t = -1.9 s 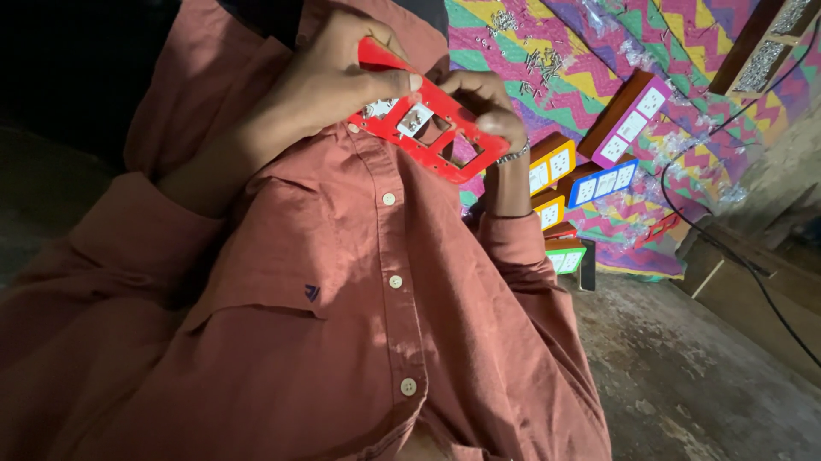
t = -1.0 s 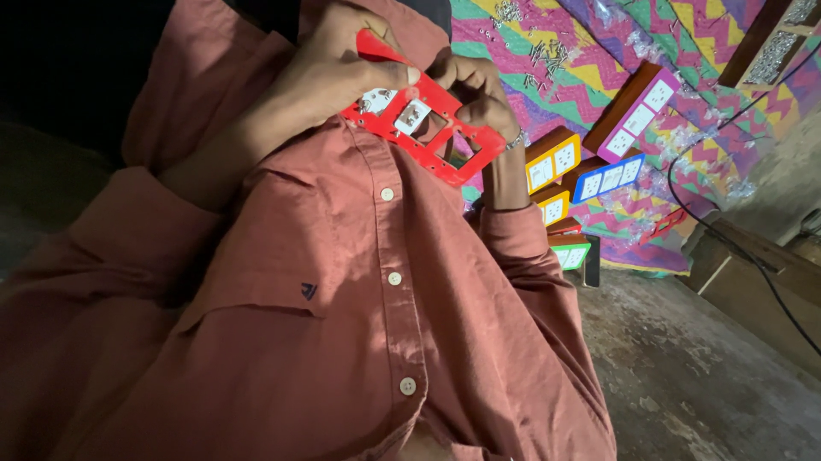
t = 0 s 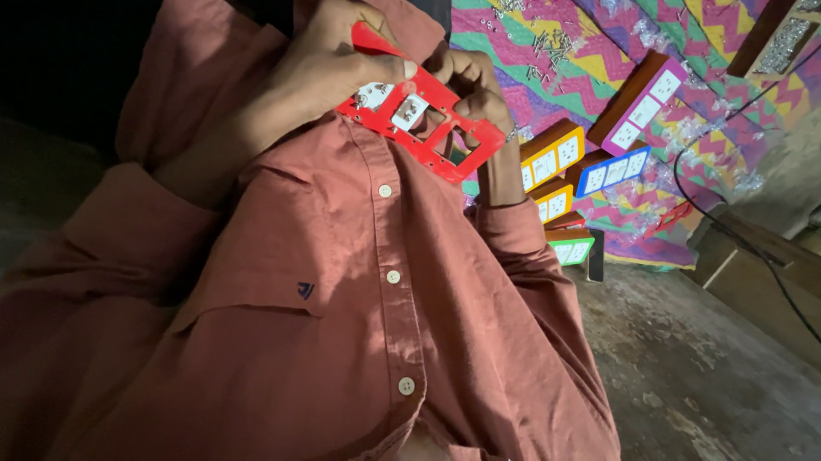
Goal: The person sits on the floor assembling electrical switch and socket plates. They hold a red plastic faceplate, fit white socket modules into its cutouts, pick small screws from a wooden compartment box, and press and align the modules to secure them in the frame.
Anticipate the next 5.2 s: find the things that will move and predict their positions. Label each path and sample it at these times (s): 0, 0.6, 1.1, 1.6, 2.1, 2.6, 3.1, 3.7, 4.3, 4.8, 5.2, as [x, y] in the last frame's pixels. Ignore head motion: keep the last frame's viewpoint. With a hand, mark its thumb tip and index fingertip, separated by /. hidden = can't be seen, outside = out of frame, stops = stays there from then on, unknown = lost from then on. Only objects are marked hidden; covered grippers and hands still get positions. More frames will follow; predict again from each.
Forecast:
red plastic faceplate: [419, 108] [420, 110] [419, 109] [420, 110] [420, 112] [420, 112] [420, 113] [421, 105] outside outside outside
left hand: [409, 71]/[391, 69] [408, 72]/[395, 72] [407, 73]/[396, 71] [403, 74]/[394, 71] [406, 73]/[393, 73] [403, 74]/[393, 73] [408, 74]/[395, 71] [402, 69]/[390, 67] outside [407, 8]/outside [412, 12]/outside
right hand: [464, 109]/[436, 91] [464, 107]/[434, 92] [457, 110]/[434, 97] [459, 110]/[436, 93] [455, 109]/[435, 97] [455, 100]/[436, 97] [460, 109]/[437, 99] [463, 80]/[442, 89] [499, 58]/[487, 70] [475, 47]/[482, 39] [448, 14]/outside

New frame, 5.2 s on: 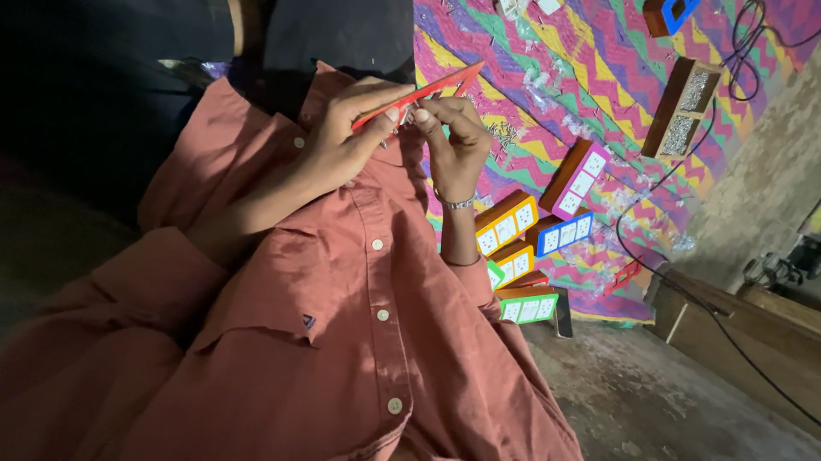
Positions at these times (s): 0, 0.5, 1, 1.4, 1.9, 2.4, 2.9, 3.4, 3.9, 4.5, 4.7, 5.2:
red plastic faceplate: [418, 96] [419, 98] [421, 103] [422, 104] [420, 107] [419, 110] [403, 96] [394, 98] [390, 92] [387, 90] [399, 85] [395, 72]
left hand: [394, 113]/[410, 89] [398, 117]/[414, 92] [402, 126]/[417, 99] [391, 127]/[414, 96] [387, 133]/[415, 101] [392, 135]/[414, 108] [385, 117]/[394, 92] [381, 119]/[389, 94] [361, 91]/[368, 72] [359, 82]/[367, 65] [348, 89]/[369, 63] [342, 80]/[370, 68]
right hand: [420, 114]/[421, 103] [421, 110]/[424, 111] [422, 118]/[425, 118] [426, 119]/[445, 95] [420, 118]/[443, 83] [431, 117]/[447, 88] [408, 103]/[424, 69] [406, 93]/[408, 69] [396, 121]/[401, 113] [396, 119]/[412, 100] [398, 125]/[436, 107] [393, 118]/[413, 94]

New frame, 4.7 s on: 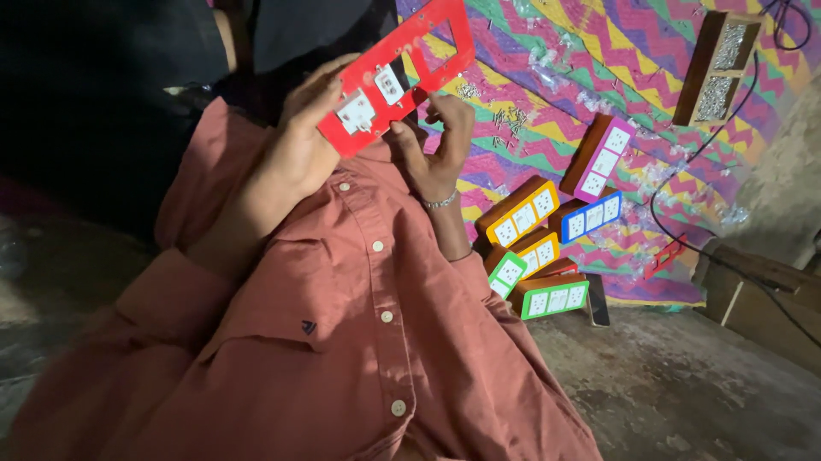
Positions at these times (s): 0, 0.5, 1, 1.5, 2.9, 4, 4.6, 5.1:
red plastic faceplate: [390, 81] [386, 68] [383, 65] [374, 60] [408, 83] [385, 93] [409, 104] [359, 74]
left hand: [338, 91]/[357, 62] [333, 83]/[361, 67] [332, 79]/[359, 67] [335, 81]/[341, 25] [402, 153]/[371, 66] [357, 101]/[377, 94] [404, 89]/[409, 75] [338, 93]/[331, 84]
right hand: [395, 121]/[431, 98] [391, 115]/[408, 88] [391, 110]/[400, 83] [370, 135]/[378, 111] [431, 111]/[416, 84] [511, 97]/[495, 83] [423, 132]/[415, 113] [484, 44]/[482, 42]

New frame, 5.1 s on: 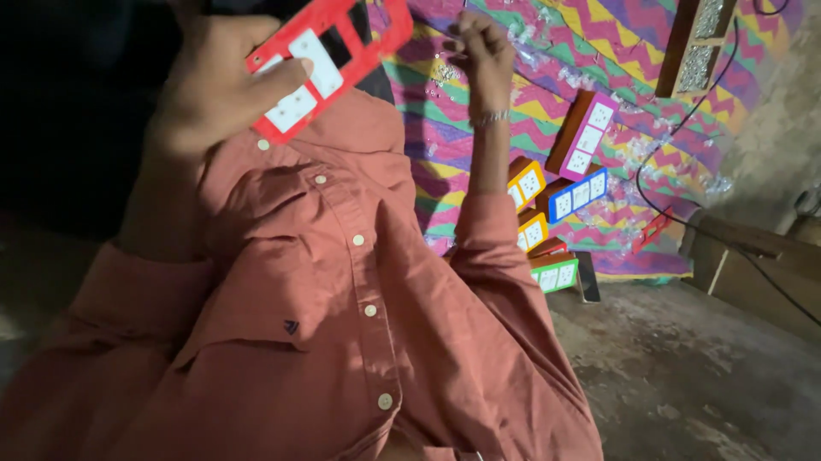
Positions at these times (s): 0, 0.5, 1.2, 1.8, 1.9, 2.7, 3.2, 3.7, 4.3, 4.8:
red plastic faceplate: [326, 59] [338, 127] [343, 121] [342, 115] [342, 114] [343, 110] [349, 109] [292, 70] stops
white switch module: hidden hidden [445, 61] [460, 60] [436, 87] [363, 113] [358, 109] [301, 67] [305, 91] [303, 84]
left hand: [306, 80]/[298, 71] [329, 138]/[334, 96] [310, 143]/[309, 52] [346, 152]/[316, 78] [347, 151]/[316, 76] [343, 138]/[317, 77] [355, 117]/[316, 82] [279, 86]/[253, 51] [282, 88]/[242, 80] [308, 105]/[282, 56]

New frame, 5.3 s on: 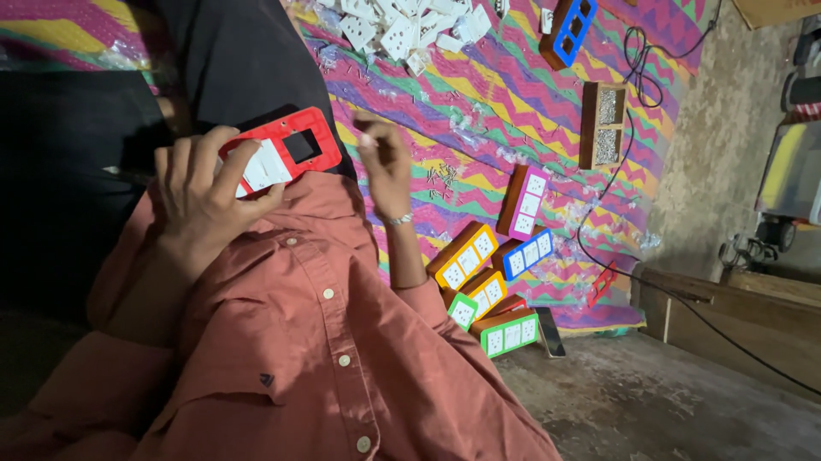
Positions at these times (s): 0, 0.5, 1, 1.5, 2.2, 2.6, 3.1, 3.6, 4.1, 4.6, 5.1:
red plastic faceplate: [266, 155] [266, 152] [271, 153] [287, 149] [283, 160] [291, 161] [298, 157] [303, 154] [301, 163] [303, 171] [307, 173]
white switch module: [273, 163] [280, 161] [289, 163] [298, 151] [295, 167] [300, 171] [306, 167] [313, 157] [313, 166] [315, 171] [318, 172]
left hand: [273, 172]/[252, 143] [281, 175]/[267, 133] [291, 177]/[283, 140] [298, 177]/[287, 130] [282, 180]/[272, 149] [287, 187]/[279, 154] [305, 191]/[286, 146] [304, 191]/[281, 113] [307, 208]/[286, 118] [318, 222]/[293, 124] [309, 216]/[297, 128]
right hand: [364, 137]/[364, 137] [331, 126]/[334, 135] [348, 124]/[349, 132] [364, 116]/[363, 122] [380, 139]/[389, 139] [381, 150]/[391, 149] [389, 141]/[394, 143] [414, 127]/[412, 125] [316, 202]/[322, 145] [321, 196]/[309, 140] [318, 201]/[312, 145]

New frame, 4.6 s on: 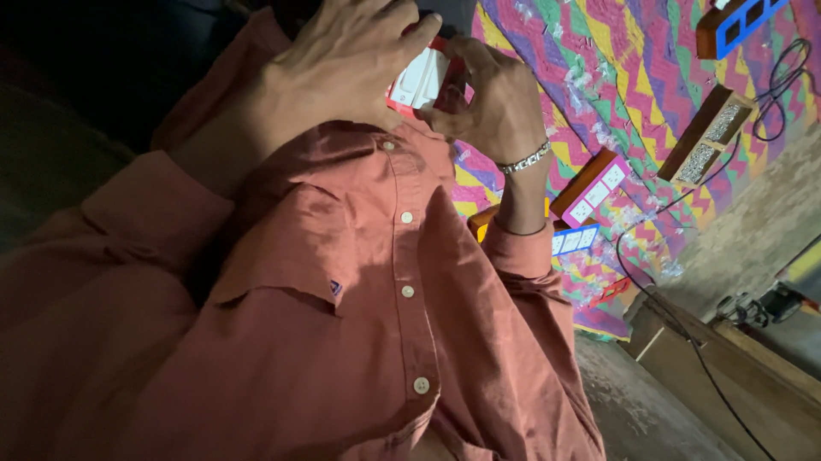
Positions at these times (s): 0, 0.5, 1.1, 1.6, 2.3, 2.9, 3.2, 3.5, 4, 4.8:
red plastic faceplate: [418, 74] [422, 78] [420, 85] [424, 70] [422, 57] [418, 53] [418, 58] [415, 57] [413, 65] [409, 66]
white switch module: [431, 79] [435, 81] [434, 86] [440, 77] [434, 62] [429, 67] [431, 70] [423, 75] [422, 79] [420, 83]
left hand: [409, 137]/[431, 12] [401, 126]/[434, 19] [394, 122]/[429, 21] [403, 117]/[438, 14] [412, 97]/[417, 30] [408, 85]/[412, 40] [407, 84]/[414, 40] [410, 88]/[424, 40] [406, 90]/[418, 46] [403, 85]/[414, 53]
right hand: [424, 109]/[442, 39] [420, 114]/[445, 48] [429, 113]/[440, 50] [482, 96]/[488, 60] [488, 85]/[495, 74] [447, 53]/[449, 28] [441, 63]/[449, 52] [448, 49]/[461, 38] [422, 58]/[442, 53] [426, 66]/[446, 51]

